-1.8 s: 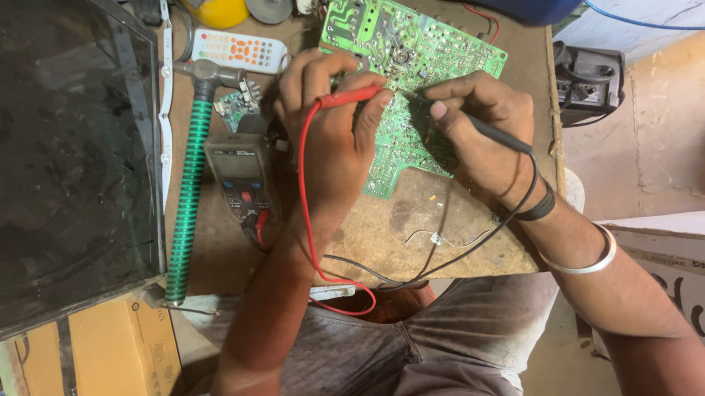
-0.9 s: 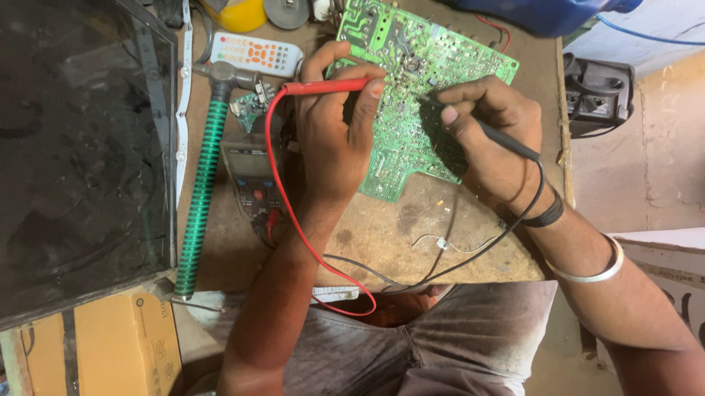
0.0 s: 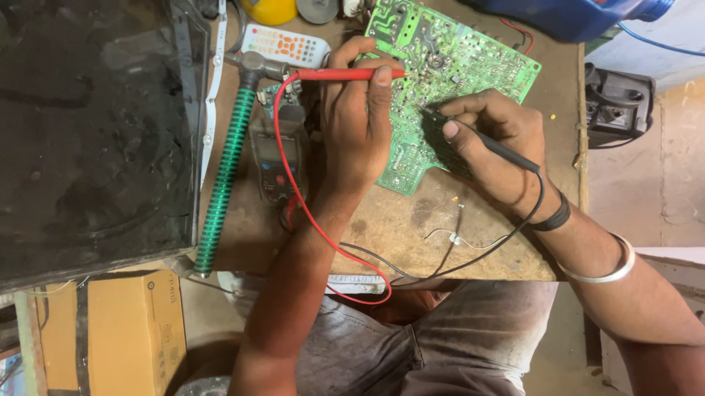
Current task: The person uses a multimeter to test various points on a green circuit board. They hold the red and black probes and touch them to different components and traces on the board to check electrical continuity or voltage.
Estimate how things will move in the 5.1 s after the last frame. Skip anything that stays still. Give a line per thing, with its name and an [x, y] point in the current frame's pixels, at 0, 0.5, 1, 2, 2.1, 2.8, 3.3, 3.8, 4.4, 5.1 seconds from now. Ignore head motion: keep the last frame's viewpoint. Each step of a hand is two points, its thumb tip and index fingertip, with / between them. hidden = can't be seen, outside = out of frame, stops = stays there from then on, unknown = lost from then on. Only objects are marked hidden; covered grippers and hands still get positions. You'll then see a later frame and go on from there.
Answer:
red multimeter probe: [347, 75] [339, 72] [349, 56] [376, 65] [379, 67] [387, 77] [387, 81] [388, 75] [388, 74] [405, 129]
black multimeter probe: [487, 141] [529, 141] [518, 144] [493, 144] [491, 145] [493, 142] [495, 141] [482, 150] [486, 145] [497, 111]
left hand: [382, 70]/[397, 68] [373, 71]/[379, 68] [383, 72]/[383, 78] [402, 75]/[384, 84] [406, 71]/[385, 80] [402, 77]/[392, 81] [403, 81]/[395, 79] [406, 76]/[392, 81] [409, 74]/[391, 83] [437, 100]/[443, 77]
right hand: [448, 126]/[445, 113] [477, 115]/[476, 110] [472, 125]/[461, 122] [449, 128]/[448, 125] [446, 128]/[447, 127] [444, 126]/[443, 121] [447, 124]/[450, 123] [441, 130]/[442, 129] [447, 128]/[445, 123] [473, 96]/[488, 69]

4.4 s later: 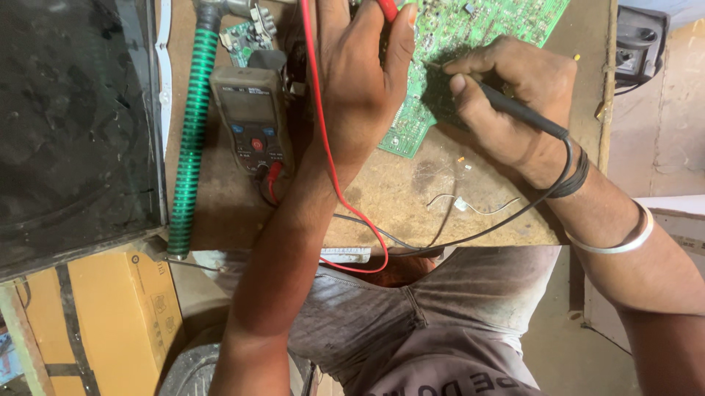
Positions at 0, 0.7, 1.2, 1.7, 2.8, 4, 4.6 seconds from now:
red multimeter probe: [388, 9] [411, 84] [431, 93] [421, 108] [352, 143] [399, 115] [431, 124]
black multimeter probe: [507, 103] [527, 60] [488, 72] [458, 88] [357, 65] [410, 73] [439, 73]
tiny orange electronic component: hidden [478, 83] [478, 83] [478, 83] [478, 83] [486, 66] [502, 52]
left hand: [417, 8]/[391, 22] [453, 45]/[464, 11] [469, 58]/outside [458, 61]/[456, 21] [394, 54]/[399, 33] [477, 68]/[459, 53] [487, 71]/[486, 45]
right hand: [459, 82]/[457, 76] [497, 39]/[521, 1] [480, 58]/outside [472, 102]/[479, 7] [463, 95]/[492, 72] [494, 70]/[520, 69] [499, 51]/[494, 57]

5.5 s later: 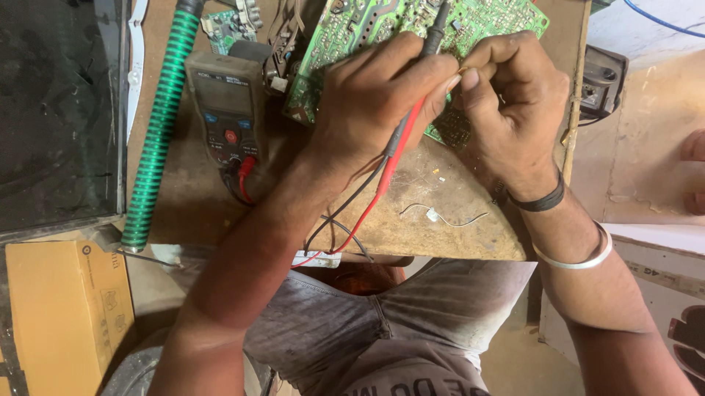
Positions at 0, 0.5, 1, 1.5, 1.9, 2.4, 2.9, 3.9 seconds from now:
red multimeter probe: [403, 134] [409, 143] [414, 153] [395, 133] [407, 151] [407, 146] [405, 146] [407, 137]
tiny orange electronic component: [460, 69] [457, 73] [453, 67] [453, 79] [461, 87] [460, 81] [457, 82] [484, 50]
left hand: [453, 83]/[450, 67] [446, 84]/[443, 55] [437, 90]/[441, 66] [444, 92]/[437, 84] [442, 99]/[439, 91] [453, 89]/[440, 79] [452, 88]/[441, 75] [455, 89]/[452, 63]
right hand: [469, 72]/[476, 67] [472, 72]/[474, 78] [464, 70]/[467, 74] [464, 76]/[469, 80] [467, 84]/[468, 87] [467, 83]/[478, 79] [460, 87]/[472, 83] [496, 48]/[503, 56]

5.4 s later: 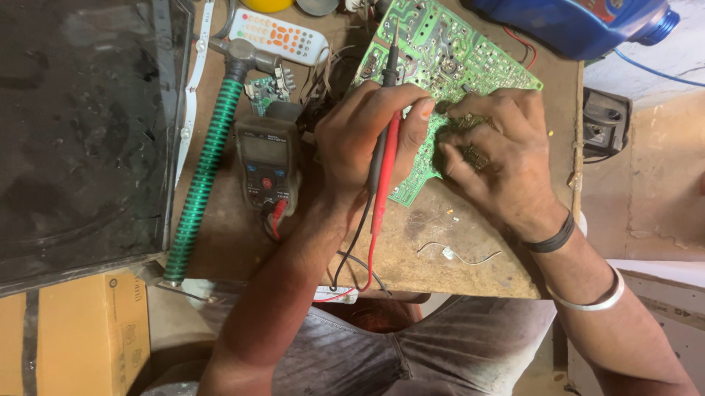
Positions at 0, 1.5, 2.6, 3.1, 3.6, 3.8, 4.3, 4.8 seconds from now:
red multimeter probe: [387, 165] [391, 176] [414, 171] stops
black multimeter probe: [383, 116] [391, 123] [423, 130] [426, 128] [423, 131] stops
left hand: [432, 104]/[421, 92] [440, 115]/[430, 107] [456, 126]/[461, 107] [456, 127]/[465, 108] [460, 128]/[455, 118] [456, 125]/[450, 115] stops
right hand: [447, 148]/[460, 146] [431, 157]/[442, 157] [469, 119]/[473, 120] [475, 125]/[472, 136] [478, 118]/[472, 137] [479, 116]/[473, 118] [467, 114]/[469, 117] [466, 118]/[472, 119]

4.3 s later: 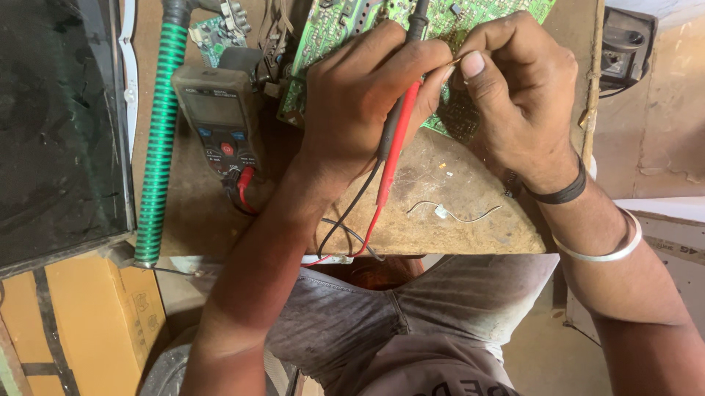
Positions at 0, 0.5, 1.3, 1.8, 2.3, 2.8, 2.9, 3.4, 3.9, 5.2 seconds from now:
red multimeter probe: [400, 132] [404, 132] [407, 134] [410, 137] [414, 142] [413, 145] [413, 146] [414, 145] [414, 139] [425, 150]
black multimeter probe: [404, 79] [404, 81] [406, 83] [409, 85] [414, 87] [413, 90] [413, 90] [414, 89] [408, 87] [423, 92]
left hand: [448, 69]/[442, 55] [451, 64]/[447, 52] [447, 70]/[443, 59] [445, 74]/[443, 59] [446, 86]/[445, 65] [459, 78]/[449, 65] [456, 80]/[446, 69] [454, 82]/[444, 71] [445, 77]/[430, 67] [449, 86]/[441, 71]
right hand: [466, 54]/[468, 57] [464, 59]/[472, 60] [469, 59]/[474, 53] [472, 57]/[475, 56] [477, 64]/[480, 59] [476, 66]/[475, 62] [474, 66]/[474, 62] [473, 64]/[476, 60] [456, 64]/[469, 60] [469, 63]/[468, 61]

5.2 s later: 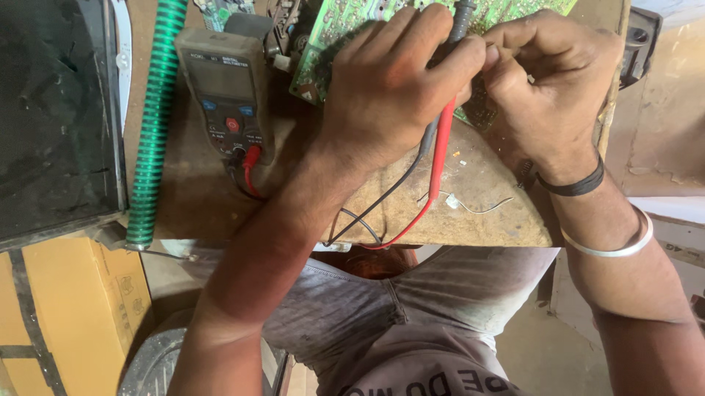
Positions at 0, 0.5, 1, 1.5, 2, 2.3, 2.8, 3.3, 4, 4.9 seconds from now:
red multimeter probe: [443, 137] [442, 137] [441, 135] [441, 132] [435, 127] [433, 122] [405, 109] [417, 115] [404, 100] [393, 99]
black multimeter probe: [444, 75] [443, 74] [443, 72] [441, 71] [435, 69] [431, 68] [401, 70] [413, 72] [397, 63] [391, 69]
tiny orange electronic component: hidden hidden hidden hidden [480, 54] [475, 56] [465, 70] [468, 65] [466, 51] [465, 56]
left hand: [471, 69]/[467, 52] [469, 70]/[461, 56] [472, 68]/[463, 53] [470, 67]/[458, 54] [472, 62]/[453, 59] [469, 69]/[453, 55] [458, 82]/[437, 68] [459, 78]/[439, 65] [469, 62]/[439, 58] [457, 54]/[443, 53]
right hand: [490, 46]/[489, 44] [498, 48]/[490, 46] [500, 48]/[488, 40] [495, 53]/[485, 45] [490, 54]/[487, 56] [485, 59]/[481, 58] [477, 65]/[476, 67] [478, 57]/[478, 56] [476, 55]/[475, 57] [468, 66]/[484, 47]

